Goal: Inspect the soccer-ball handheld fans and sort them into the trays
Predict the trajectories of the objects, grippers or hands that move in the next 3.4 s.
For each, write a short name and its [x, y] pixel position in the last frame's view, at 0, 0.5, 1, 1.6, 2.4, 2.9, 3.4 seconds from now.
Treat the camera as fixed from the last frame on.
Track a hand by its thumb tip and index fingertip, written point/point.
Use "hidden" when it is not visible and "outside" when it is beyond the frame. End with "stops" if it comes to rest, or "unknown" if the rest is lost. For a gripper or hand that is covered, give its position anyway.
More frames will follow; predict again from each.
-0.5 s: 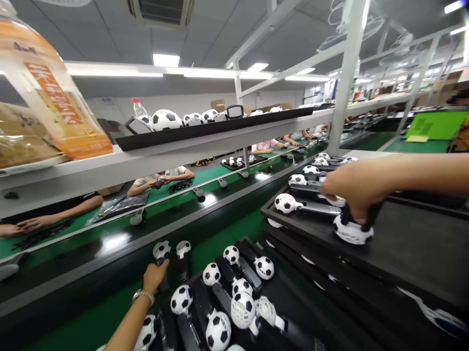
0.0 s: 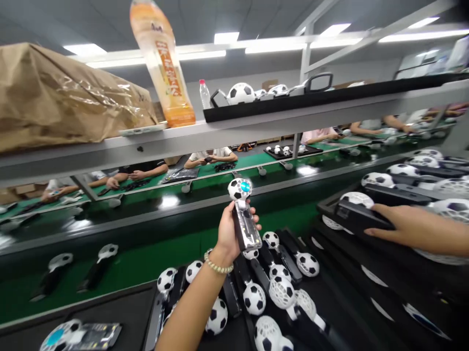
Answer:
soccer-ball fan with black handle: [392, 228] [371, 216] [394, 220] stops
soccer-ball fan with black handle: [244, 214] [252, 227] [319, 245] [330, 246] hidden hidden outside
soccer-ball fan with black handle: [261, 228] [261, 228] [261, 228] [261, 228] [271, 207] [280, 196] [384, 218]
left hand: [235, 202]/[250, 202] [248, 217]/[255, 216] [318, 228]/[326, 237] [316, 228]/[329, 240] [283, 208]/[278, 205] [288, 202]/[285, 203] [415, 266]/[338, 204]
right hand: [366, 227]/[368, 218] [350, 220]/[346, 208] [311, 227]/[315, 251] [318, 233]/[323, 257] unknown

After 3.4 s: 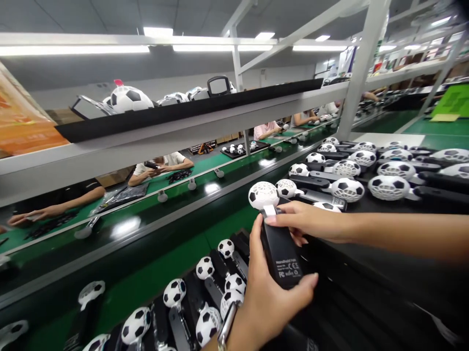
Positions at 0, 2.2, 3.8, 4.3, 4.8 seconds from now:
soccer-ball fan with black handle: [276, 234] [256, 88] [247, 84] stops
soccer-ball fan with black handle: [85, 310] [89, 298] [242, 252] [378, 178] outside
soccer-ball fan with black handle: [10, 336] [65, 314] [212, 262] [247, 261] [409, 230]
left hand: [312, 267]/[258, 214] [98, 294]/[91, 299] [204, 258]/[219, 255] [260, 270]/[256, 244] [376, 271]/[362, 222]
right hand: [265, 216]/[271, 227] [246, 64]/[260, 65] [238, 229]/[229, 243] [380, 204]/[363, 158] [413, 192]/[411, 175]

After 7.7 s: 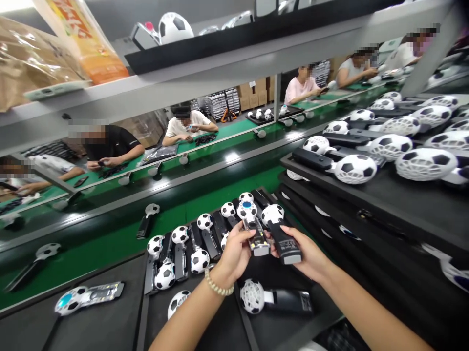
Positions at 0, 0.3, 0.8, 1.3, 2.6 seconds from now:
soccer-ball fan with visible circuit board: [254, 227] [255, 219] [256, 222] [257, 221] [394, 203]
soccer-ball fan with black handle: [281, 234] [283, 224] [285, 222] [285, 228] outside
left hand: [257, 230]/[252, 221] [260, 231]/[247, 207] [260, 235]/[246, 205] [253, 221]/[256, 215] [369, 230]/[388, 187]
right hand: [280, 227]/[272, 232] [285, 217]/[274, 222] [290, 222]/[277, 222] [284, 219]/[272, 222] [468, 166]/outside

